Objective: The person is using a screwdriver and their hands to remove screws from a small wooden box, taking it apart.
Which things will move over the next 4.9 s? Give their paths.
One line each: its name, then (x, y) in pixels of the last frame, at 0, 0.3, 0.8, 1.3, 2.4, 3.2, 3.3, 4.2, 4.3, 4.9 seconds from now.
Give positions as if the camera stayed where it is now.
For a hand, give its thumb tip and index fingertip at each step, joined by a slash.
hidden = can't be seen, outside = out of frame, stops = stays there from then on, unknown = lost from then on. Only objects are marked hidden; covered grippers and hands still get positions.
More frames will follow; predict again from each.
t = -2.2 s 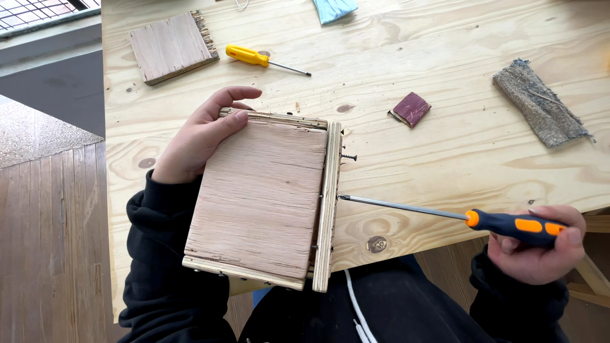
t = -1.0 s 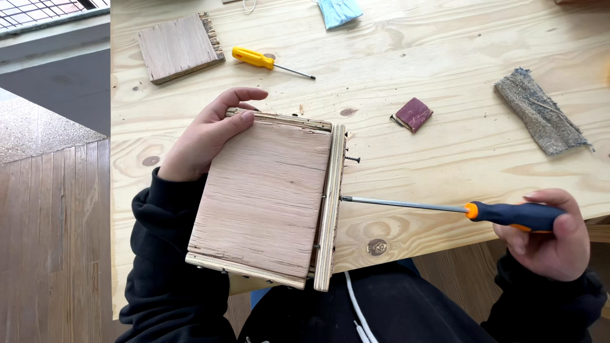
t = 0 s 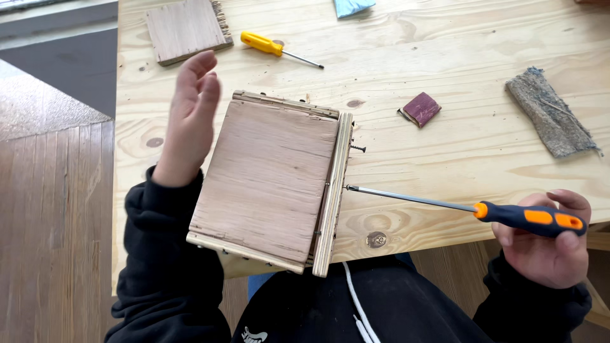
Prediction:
small plywood box: (272, 183) (272, 183) (276, 186) (280, 183) (281, 184) (281, 187) stops
blue and orange screwdriver: (481, 211) (479, 208) (501, 233) (489, 250) (491, 230) (497, 225) (506, 233) (497, 238) (492, 237) (491, 236)
left hand: (212, 78)/(212, 56) (122, 224)/(170, 166) (341, 282)/(317, 249) (353, 276)/(327, 245) (353, 275)/(327, 245) (353, 281)/(328, 248) (351, 282)/(329, 250) (351, 286)/(331, 253) stops
right hand: (565, 237)/(559, 195) (574, 247)/(553, 186) (598, 257)/(563, 230) (581, 268)/(549, 242) (588, 236)/(551, 217) (589, 243)/(571, 213) (578, 260)/(601, 222) (567, 263)/(571, 216) (546, 235)/(536, 225) (581, 230)/(547, 222)

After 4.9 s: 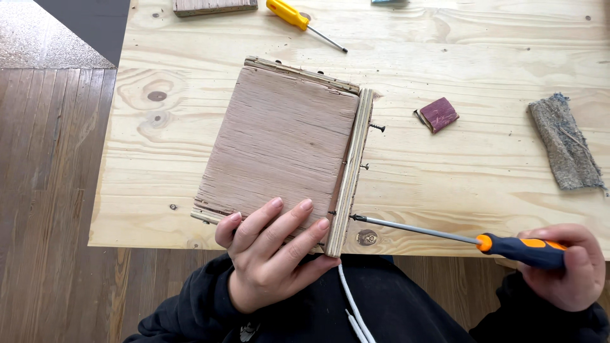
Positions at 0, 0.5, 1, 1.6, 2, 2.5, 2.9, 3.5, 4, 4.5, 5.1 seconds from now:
small plywood box: (283, 154) (284, 154) (285, 154) (285, 150) (287, 150) (286, 151) (286, 152) (292, 155) (300, 156) stops
blue and orange screwdriver: (484, 243) (490, 246) (495, 240) (490, 243) (490, 247) (483, 238) (494, 234) (490, 245) (466, 264) (468, 265) (473, 271)
black screw: (353, 217) (353, 218) (356, 217) (357, 213) (358, 213) (357, 213) (359, 213) (359, 212) (370, 207) stops
left hand: (337, 259)/(325, 225) (339, 259)/(325, 226) (340, 259)/(327, 225) (340, 255)/(327, 220) (340, 255)/(327, 220) (342, 255)/(326, 220) (341, 255)/(326, 220) (343, 256)/(329, 219) (348, 250)/(337, 219) (357, 247)/(342, 217) (356, 250)/(343, 217)
right hand: (577, 250)/(544, 238) (557, 288)/(563, 220) (582, 273)/(563, 215) outside/(560, 230) (571, 274)/(560, 242) (571, 247)/(526, 227) (561, 279)/(567, 222) (582, 273)/(551, 247) (543, 288)/(525, 268) (544, 291)/(530, 270) (555, 299)/(540, 275)

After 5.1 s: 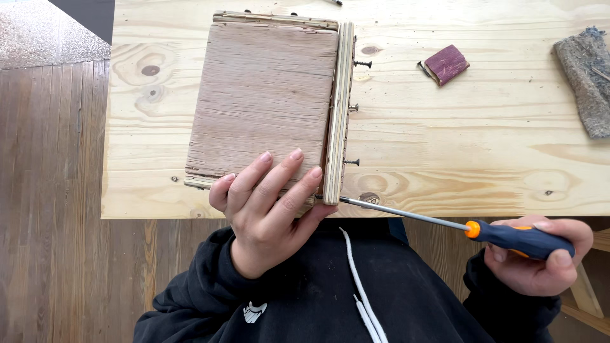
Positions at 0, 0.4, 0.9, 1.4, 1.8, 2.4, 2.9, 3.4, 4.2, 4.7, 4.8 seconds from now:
blue and orange screwdriver: (472, 230) (479, 215) (483, 215) (478, 213) (480, 215) (476, 215) (452, 218) (443, 217) (457, 212) stops
right hand: (560, 252)/(545, 229) (540, 253)/(564, 207) (572, 228)/(560, 184) (565, 225)/(531, 198) (561, 236)/(548, 197) (549, 235)/(543, 206) (520, 235)/(514, 212) (503, 226)/(491, 211) (548, 230)/(520, 197) (541, 223)/(537, 202) (532, 217)/(522, 195)

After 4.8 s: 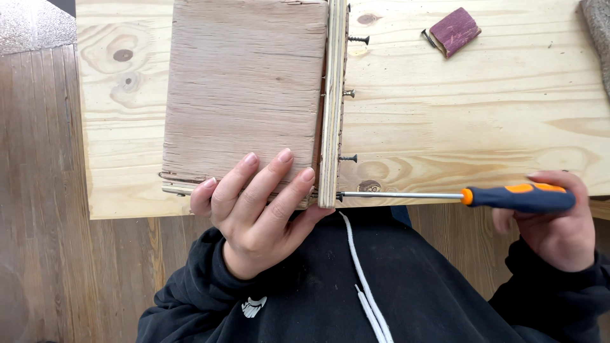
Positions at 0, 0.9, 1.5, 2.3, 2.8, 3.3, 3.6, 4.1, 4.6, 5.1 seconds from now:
blue and orange screwdriver: (467, 196) (469, 205) (470, 198) (441, 215) (445, 217) (440, 207) (444, 209) (445, 207) (452, 200) (458, 201)
right hand: (546, 202)/(536, 177) (572, 199)/(536, 191) (569, 215)/(534, 170) (503, 227)/(484, 219) (520, 233)/(502, 218) (510, 207)/(483, 198) (514, 217)/(481, 204) (542, 218)/(485, 196) (531, 220)/(500, 189) (545, 214)/(523, 189)

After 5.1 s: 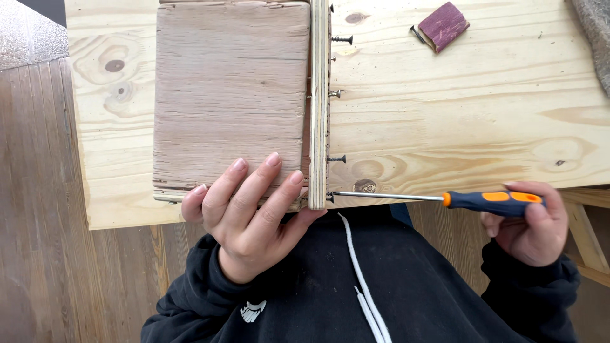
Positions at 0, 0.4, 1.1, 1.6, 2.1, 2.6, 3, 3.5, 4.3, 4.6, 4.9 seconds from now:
small plywood box: (242, 101) (236, 110) (220, 114) (219, 108) (220, 106) (219, 109) (223, 108) stops
blue and orange screwdriver: (447, 199) (417, 121) (407, 123) stops
black screw: (330, 198) (330, 198) (329, 196) (331, 193) (335, 189) (425, 46) (410, 27) stops
left hand: (321, 206)/(299, 178) (317, 208)/(298, 180) (328, 215)/(317, 166) (327, 213)/(317, 164) (326, 208)/(317, 162) (327, 211)/(317, 164) (310, 205)/(320, 166) (309, 206)/(319, 169) stops
right hand: (536, 209)/(515, 184) (426, 181)/(443, 154) (326, 198)/(349, 197) (334, 195)/(350, 195) (336, 196)/(350, 194) (428, 52)/(440, 50) (337, 188)/(335, 184) (334, 193)/(347, 191) (328, 199)/(340, 186) (331, 191)/(337, 188) (332, 198)/(344, 194)

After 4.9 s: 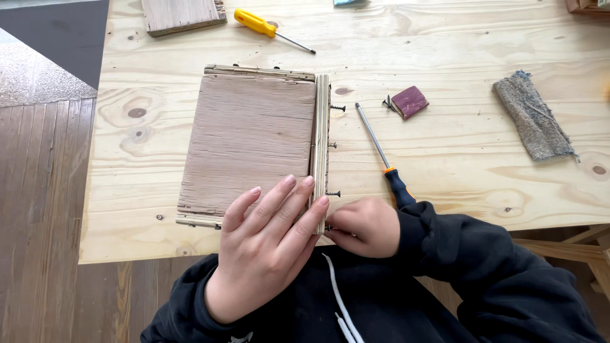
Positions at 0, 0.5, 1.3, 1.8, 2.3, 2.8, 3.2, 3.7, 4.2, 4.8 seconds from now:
black screw: (328, 227) (328, 229) (325, 230) (326, 232) (326, 228) (326, 229) (324, 229) (326, 228) (378, 150) (375, 118)
right hand: (329, 232)/(338, 230) (325, 235)/(334, 229) (328, 229)/(329, 221) (329, 228)/(344, 231) (328, 231)/(342, 228) (329, 224)/(349, 231) (328, 228)/(343, 230) (329, 233)/(331, 216) (384, 147)/(385, 149) (326, 232)/(343, 237)

